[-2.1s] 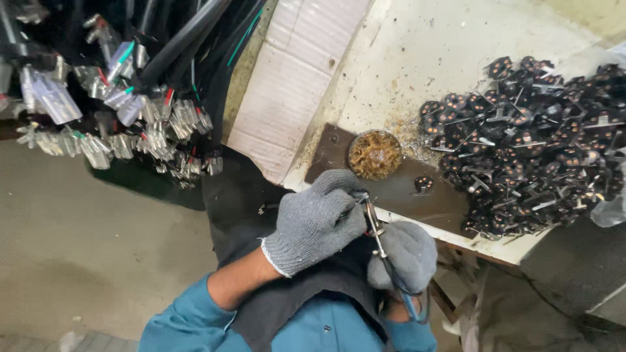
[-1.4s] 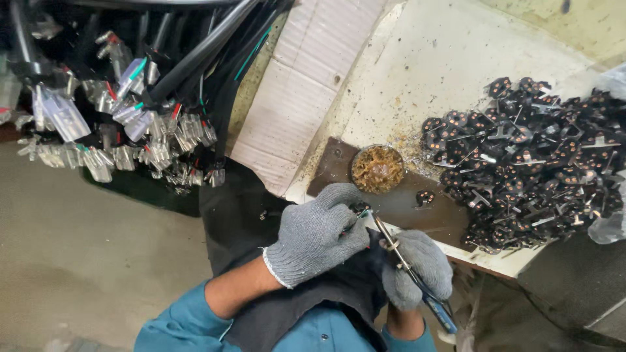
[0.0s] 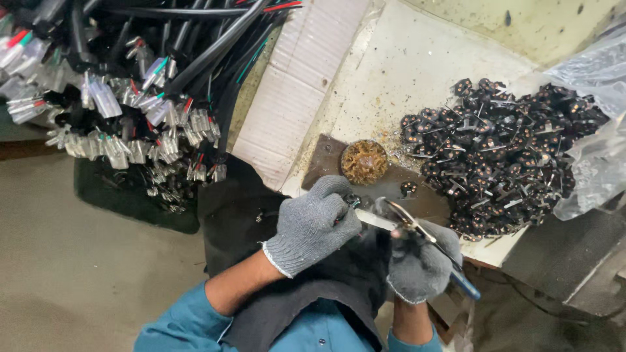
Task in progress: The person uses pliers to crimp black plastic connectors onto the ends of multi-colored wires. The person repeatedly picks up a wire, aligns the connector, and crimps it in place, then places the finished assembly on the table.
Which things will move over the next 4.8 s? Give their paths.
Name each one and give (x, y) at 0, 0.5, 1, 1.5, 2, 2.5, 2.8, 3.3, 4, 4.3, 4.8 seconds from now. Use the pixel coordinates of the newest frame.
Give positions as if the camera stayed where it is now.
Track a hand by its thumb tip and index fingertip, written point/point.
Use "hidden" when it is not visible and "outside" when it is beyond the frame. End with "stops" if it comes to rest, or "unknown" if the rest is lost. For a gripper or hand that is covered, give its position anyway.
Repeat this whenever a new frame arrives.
soldering iron with blue handle: (433, 244) (433, 230) (404, 215) (429, 246) (418, 248) (435, 243) (373, 243) (412, 233) (383, 233) stops
black cable with colored wires: (339, 212) (342, 211) (326, 205) (345, 212) (346, 211) (342, 219) (344, 219) (348, 225) (346, 211) (346, 208) (339, 205)
round black connector: (352, 201) (354, 200) (336, 192) (356, 200) (357, 203) (354, 203) (357, 211) (356, 215) (355, 220) (352, 211) (347, 197)
left hand: (357, 217)/(343, 212) (355, 213)/(341, 213) (338, 206)/(325, 206) (358, 213)/(345, 212) (354, 219)/(346, 214) (352, 215)/(339, 212) (346, 224)/(332, 207) (349, 230)/(345, 220) (343, 214)/(343, 208) (345, 216)/(347, 204) (351, 211)/(342, 205)
right hand: (423, 239)/(420, 222) (427, 211)/(426, 199) (383, 205)/(385, 198) (410, 230)/(408, 238) (383, 223)/(381, 214) (407, 233)/(406, 233) (355, 244)/(360, 237) (383, 220)/(397, 218) (366, 224)/(361, 212) (351, 215)/(369, 214) (352, 211)/(367, 207)

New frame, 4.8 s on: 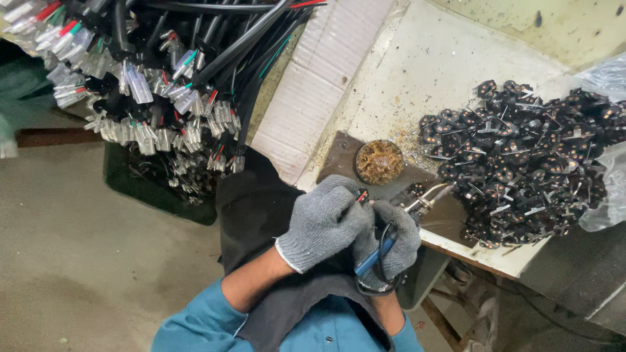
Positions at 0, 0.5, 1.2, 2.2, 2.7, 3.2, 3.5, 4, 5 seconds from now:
soldering iron with blue handle: (399, 230) (431, 252) (398, 265) (423, 251) (419, 258) (400, 265) (408, 258) (422, 249) (455, 228)
black cable with colored wires: (353, 203) (355, 203) (357, 205) (357, 202) (359, 207) (359, 207) (358, 205) (359, 203) (340, 200)
round black connector: (362, 196) (362, 196) (363, 200) (362, 197) (365, 200) (365, 201) (363, 198) (364, 197) (347, 194)
left hand: (365, 209)/(356, 202) (365, 209)/(357, 202) (370, 217)/(356, 208) (370, 214)/(355, 205) (371, 218)/(361, 206) (373, 213)/(358, 206) (375, 215)/(360, 205) (374, 214)/(355, 207) (352, 209)/(340, 201)
right hand: (366, 210)/(381, 207) (432, 231)/(415, 221) (392, 249)/(393, 239) (408, 242)/(405, 230) (401, 245)/(406, 235) (391, 247)/(395, 238) (400, 239)/(399, 229) (404, 244)/(405, 227) (452, 221)/(447, 203)

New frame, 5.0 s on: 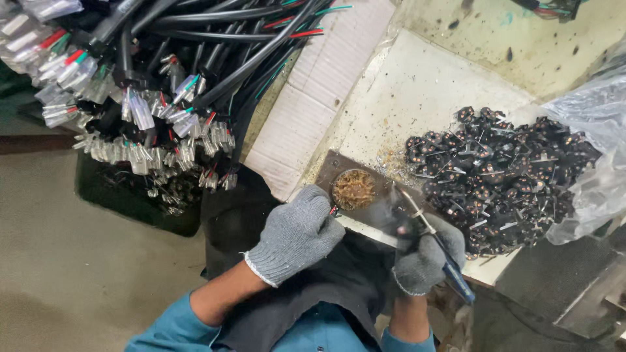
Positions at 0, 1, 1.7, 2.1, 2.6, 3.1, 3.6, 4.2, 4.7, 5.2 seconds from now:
soldering iron with blue handle: (435, 241) (413, 220) (447, 229) (416, 240) (404, 244) (413, 231) (396, 229) (412, 239) (420, 255) (414, 244)
black cable with colored wires: (328, 215) (338, 212) (327, 216) (329, 216) (333, 217) (330, 217) (322, 291) hidden hidden hidden
round black connector: (335, 209) (344, 207) (343, 206) (343, 207) (349, 207) (346, 206) (369, 265) hidden hidden hidden
round black connector: hidden (388, 200) (375, 210) stops
round black connector: hidden hidden hidden hidden hidden hidden (392, 210) (408, 206) (405, 202) (405, 202)
left hand: (340, 223)/(328, 216) (347, 219)/(336, 210) (342, 216)/(332, 192) (342, 220)/(330, 170) (345, 217)/(340, 175) (340, 214)/(336, 174) (301, 273)/(329, 255) (355, 108)/(347, 80) (215, 13)/(213, 9) (257, 64)/(258, 49)
right hand: (433, 234)/(428, 217) (387, 202)/(399, 194) (408, 211)/(452, 202) (397, 226)/(406, 219) (388, 225)/(396, 219) (400, 213)/(406, 210) (383, 215)/(394, 203) (397, 216)/(413, 207) (404, 236)/(412, 222) (405, 233)/(416, 216)

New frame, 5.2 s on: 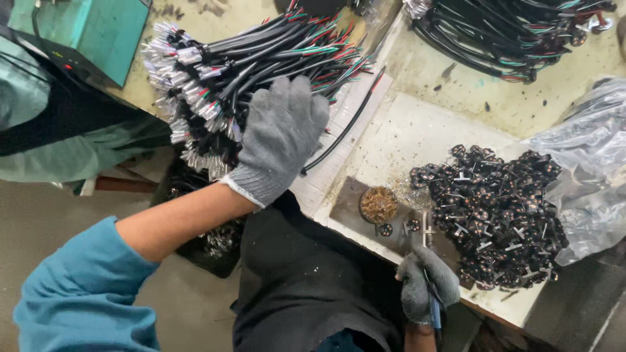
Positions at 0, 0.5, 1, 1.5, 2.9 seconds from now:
soldering iron with blue handle: (430, 274) (434, 272) (519, 304) (425, 282) (429, 282)
black cable with colored wires: (346, 127) (365, 124) (352, 272) (366, 269) (368, 265)
left hand: (300, 121)/(301, 111) (350, 154)/(349, 148) (358, 276)/(361, 274) (365, 271)/(366, 275) (366, 257)/(363, 256)
right hand: (422, 263)/(430, 247) (416, 263)/(421, 258) (403, 293)/(406, 275) (397, 274)/(433, 257) (394, 261)/(430, 257)

